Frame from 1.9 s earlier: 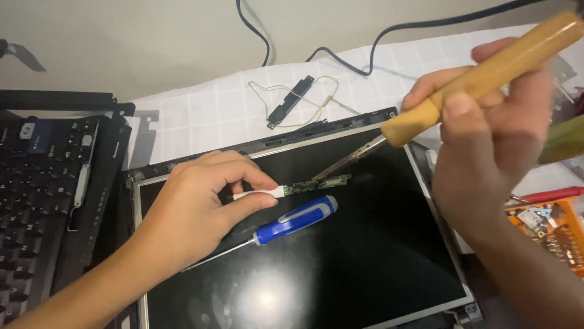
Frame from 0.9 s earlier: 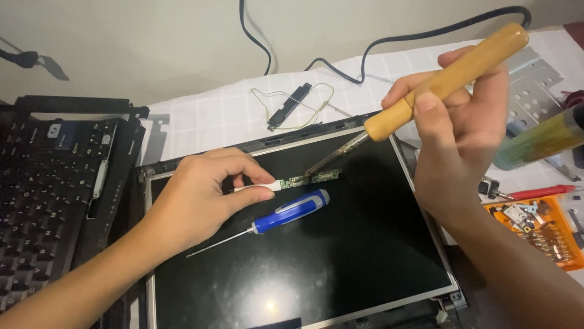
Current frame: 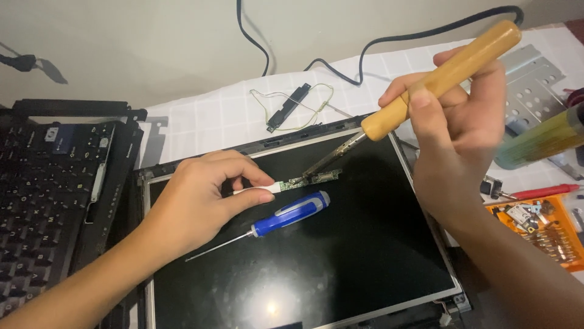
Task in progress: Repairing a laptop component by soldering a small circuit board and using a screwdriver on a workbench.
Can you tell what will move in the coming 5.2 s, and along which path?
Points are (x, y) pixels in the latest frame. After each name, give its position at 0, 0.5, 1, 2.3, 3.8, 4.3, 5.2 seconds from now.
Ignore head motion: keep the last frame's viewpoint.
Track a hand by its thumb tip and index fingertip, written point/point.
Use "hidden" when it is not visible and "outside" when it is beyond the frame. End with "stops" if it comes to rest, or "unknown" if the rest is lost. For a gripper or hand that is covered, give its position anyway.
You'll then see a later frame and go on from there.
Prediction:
wooden-handled soldering iron: (411, 103) (415, 101) (413, 101) (402, 107) (373, 111) (407, 104) (411, 106)
left hand: (270, 197)/(270, 189) (270, 197)/(270, 189) (270, 197)/(270, 189) (264, 179)/(274, 171) (236, 175)/(228, 91) (245, 153)/(236, 150) (269, 192)/(269, 183)
right hand: (419, 93)/(439, 64) (422, 92)/(443, 63) (422, 93)/(443, 61) (431, 81)/(439, 76) (399, 89)/(408, 76) (440, 81)/(447, 69) (434, 88)/(443, 71)

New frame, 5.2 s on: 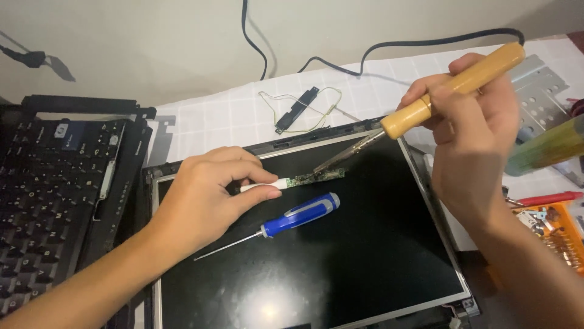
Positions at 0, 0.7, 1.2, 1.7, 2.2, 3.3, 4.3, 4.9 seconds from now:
wooden-handled soldering iron: (420, 110) (429, 101) (419, 112) (419, 116) stops
narrow green circuit board with white sleeve: (290, 182) (273, 161) (276, 166) stops
left hand: (276, 192)/(276, 184) (259, 172)/(267, 164) (260, 176)/(269, 165) stops
right hand: (443, 93)/(452, 76) (454, 85)/(463, 69) (449, 96)/(461, 83) (451, 100)/(465, 83) (451, 104)/(461, 83) stops

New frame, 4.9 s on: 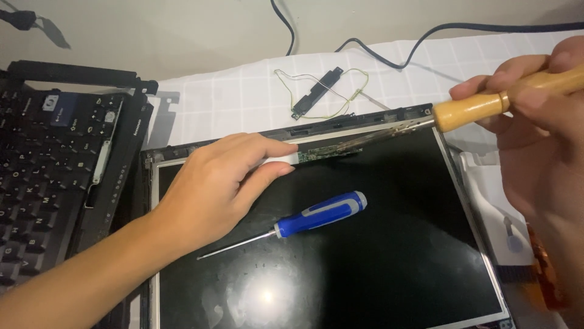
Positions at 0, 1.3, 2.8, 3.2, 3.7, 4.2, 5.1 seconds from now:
wooden-handled soldering iron: (475, 109) (471, 111) (461, 166) (455, 172) stops
narrow green circuit board with white sleeve: (303, 156) (296, 153) (290, 152) stops
left hand: (283, 168)/(291, 153) (283, 169)/(283, 160) (274, 172)/(258, 173) stops
right hand: (523, 92)/(537, 71) (518, 95)/(535, 66) (500, 145)/(473, 142) (492, 159)/(468, 148) (480, 172)/(461, 152) (484, 157)/(461, 150) (485, 158)/(464, 152)

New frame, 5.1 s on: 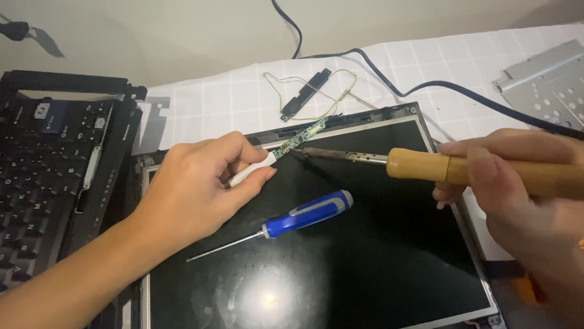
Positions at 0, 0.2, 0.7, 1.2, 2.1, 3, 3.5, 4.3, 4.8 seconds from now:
right hand: (465, 154)/(447, 149) (467, 158)/(449, 148) (467, 157)/(447, 146) (468, 151)/(446, 144) (473, 150)/(448, 140) (476, 136)/(448, 136) (474, 147)/(448, 137) (474, 154)/(450, 139) (472, 149)/(447, 141)

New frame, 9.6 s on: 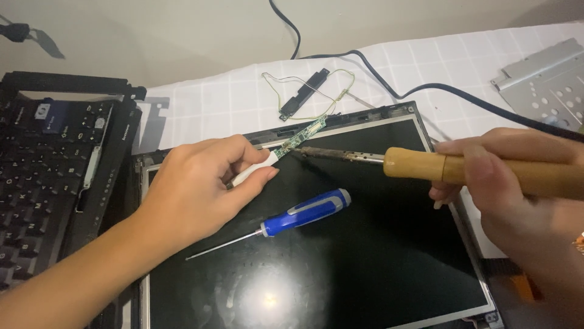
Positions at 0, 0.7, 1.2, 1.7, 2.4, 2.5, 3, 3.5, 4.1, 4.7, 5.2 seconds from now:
wooden-handled soldering iron: (437, 167) (441, 167) (444, 165) (445, 165) (446, 163) (446, 163) (448, 160) (445, 164) (443, 166) stops
left hand: (266, 173)/(255, 172) (268, 174)/(251, 174) (269, 176)/(252, 175) (269, 176)/(253, 175) (269, 175)/(248, 177) (269, 175)/(248, 176) (269, 175)/(244, 180) (269, 175)/(250, 176) (269, 175)/(251, 175) (269, 176)/(254, 174) (269, 174)/(262, 166)
right hand: (460, 150)/(440, 148) (460, 158)/(438, 155) (466, 152)/(444, 146) (468, 148)/(448, 147) (471, 151)/(451, 144) (471, 152)/(454, 143) (473, 144)/(450, 145) (471, 145)/(447, 146) (466, 147)/(445, 148) (463, 158)/(446, 149) (463, 156)/(451, 152)

